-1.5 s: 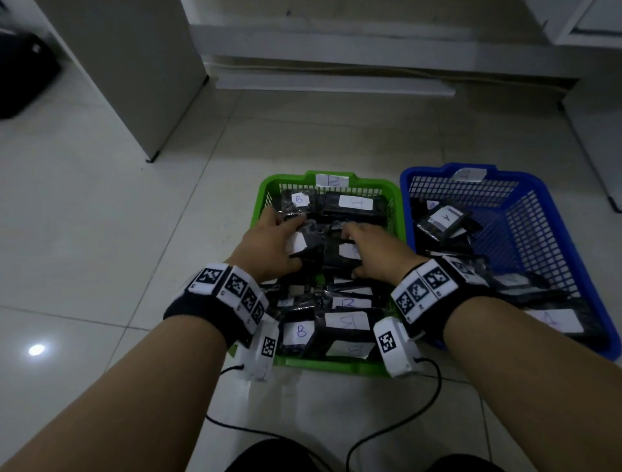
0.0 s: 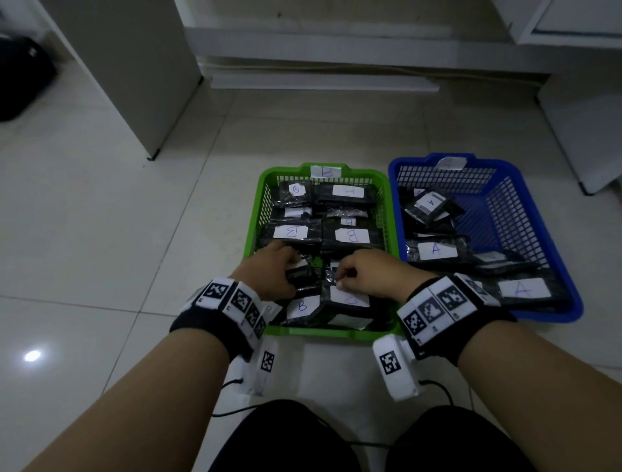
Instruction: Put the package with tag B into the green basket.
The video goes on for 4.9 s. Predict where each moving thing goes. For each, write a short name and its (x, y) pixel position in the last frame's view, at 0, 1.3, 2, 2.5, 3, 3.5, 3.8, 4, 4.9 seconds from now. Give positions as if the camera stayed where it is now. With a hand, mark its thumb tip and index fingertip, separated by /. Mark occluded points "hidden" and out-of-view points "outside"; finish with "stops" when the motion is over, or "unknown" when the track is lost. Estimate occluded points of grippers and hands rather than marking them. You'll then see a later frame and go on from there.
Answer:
large black package with B label: (348, 298) (347, 274) (355, 260) (346, 302) (344, 264) (352, 276) (342, 310) (335, 309) (341, 308)
small black package with B label: (303, 308) (303, 308) (303, 308) (303, 308) (303, 308) (303, 308) (303, 308) (291, 308) (281, 307)
black package with red B label: (299, 267) (298, 257) (298, 253) (289, 252) stops
small black package with B label: hidden hidden hidden hidden (275, 300) (278, 293) (293, 277) (292, 275) (300, 273)
left hand: (294, 291)/(296, 260) (291, 270)/(284, 257) (307, 298)/(312, 271) (307, 316)/(319, 291) (276, 304)/(284, 285) (278, 286)/(291, 284) (281, 302)/(287, 285) (269, 306)/(276, 290) (282, 285)/(290, 281)
right hand: (336, 284)/(336, 281) (355, 266)/(346, 257) (360, 260)/(351, 242) (355, 313)/(349, 285) (353, 267)/(349, 250) (361, 279)/(350, 268) (350, 311)/(334, 299) (336, 311)/(322, 298) (353, 291)/(345, 284)

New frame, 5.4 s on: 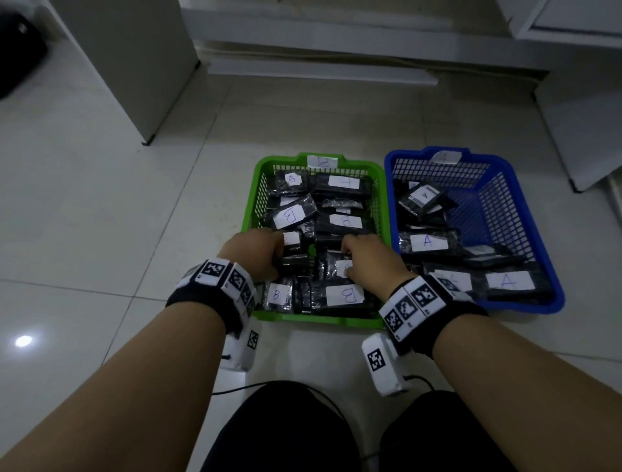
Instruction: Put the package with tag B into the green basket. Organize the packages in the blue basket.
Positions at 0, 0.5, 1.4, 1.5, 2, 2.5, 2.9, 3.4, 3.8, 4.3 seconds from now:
large black package with B label: (345, 223) (345, 223) (345, 223) (345, 223) (339, 226) (334, 230) (341, 231) stops
left hand: (272, 273)/(277, 256) (269, 276)/(269, 257) (280, 281)/(280, 251) (281, 272)/(280, 245) (287, 254)/(284, 219) (291, 247)/(290, 221) (304, 244)/(299, 224) (409, 264)/(406, 237) (404, 272)/(402, 252) (402, 236)/(395, 195)
right hand: (346, 267)/(345, 252) (302, 253)/(303, 242) (309, 251)/(294, 248) (310, 234)/(296, 226) (323, 226)/(309, 219) (349, 242)/(341, 224) (369, 240)/(351, 237) (456, 278)/(455, 257) (462, 272)/(460, 271) (437, 215)/(420, 183)

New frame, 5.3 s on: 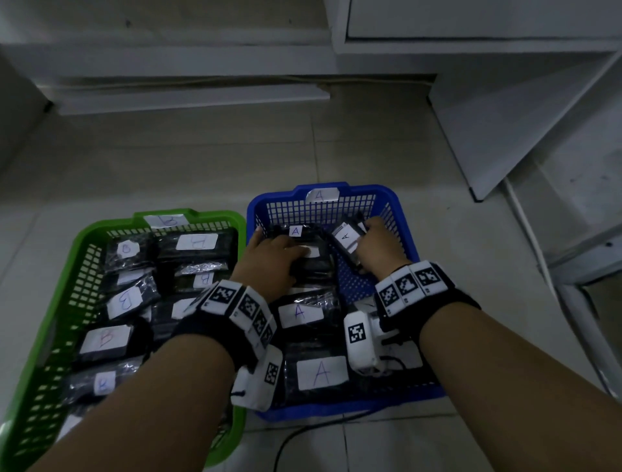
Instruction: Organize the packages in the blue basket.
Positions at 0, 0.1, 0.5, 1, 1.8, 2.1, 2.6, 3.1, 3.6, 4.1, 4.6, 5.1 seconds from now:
large black package with A label: (321, 373) (321, 373) (321, 373) (321, 373) (321, 373) (321, 373) (321, 373) (329, 374) (305, 289) (315, 262) (307, 272) (307, 272)
black package with A label: (366, 303) (366, 303) (366, 303) (368, 314) (363, 300) (361, 286) (363, 304) (371, 309) (367, 303) (372, 311) stops
left hand: (295, 273)/(309, 246) (294, 270)/(308, 246) (299, 269)/(310, 250) (320, 309)/(324, 288) (306, 321)/(318, 309) (306, 316)/(318, 308) (307, 319)/(317, 309) (333, 391)/(327, 353) (304, 294)/(290, 275) (304, 262)/(304, 243) (291, 264)/(307, 247) (291, 261)/(307, 246)
right hand: (356, 236)/(364, 227) (353, 247)/(361, 233) (351, 257)/(349, 245) (379, 337)/(374, 317) (380, 321)/(369, 287) (374, 315)/(367, 272) (376, 315)/(365, 282) (389, 359)/(389, 326) (376, 297)/(368, 281) (380, 287)/(362, 278) (379, 283)/(367, 283) (383, 296)/(371, 290)

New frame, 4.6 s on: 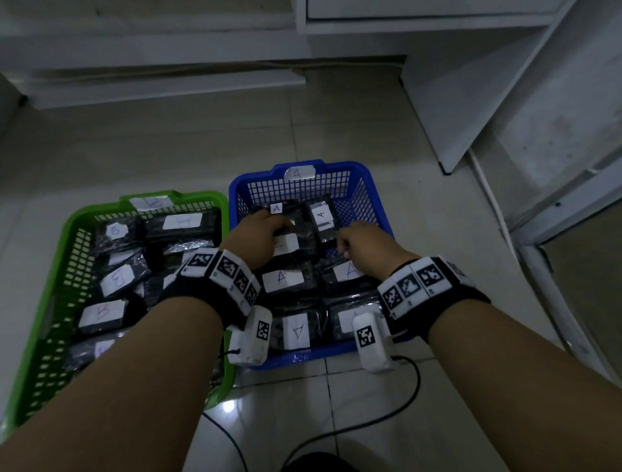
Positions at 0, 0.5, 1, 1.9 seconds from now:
left hand: (272, 237)/(287, 221) (272, 234)/(286, 220) (298, 255)/(291, 218) (284, 338)/(299, 326)
right hand: (354, 249)/(343, 250) (358, 262)/(348, 258) (339, 215)/(337, 213) (385, 312)/(368, 298)

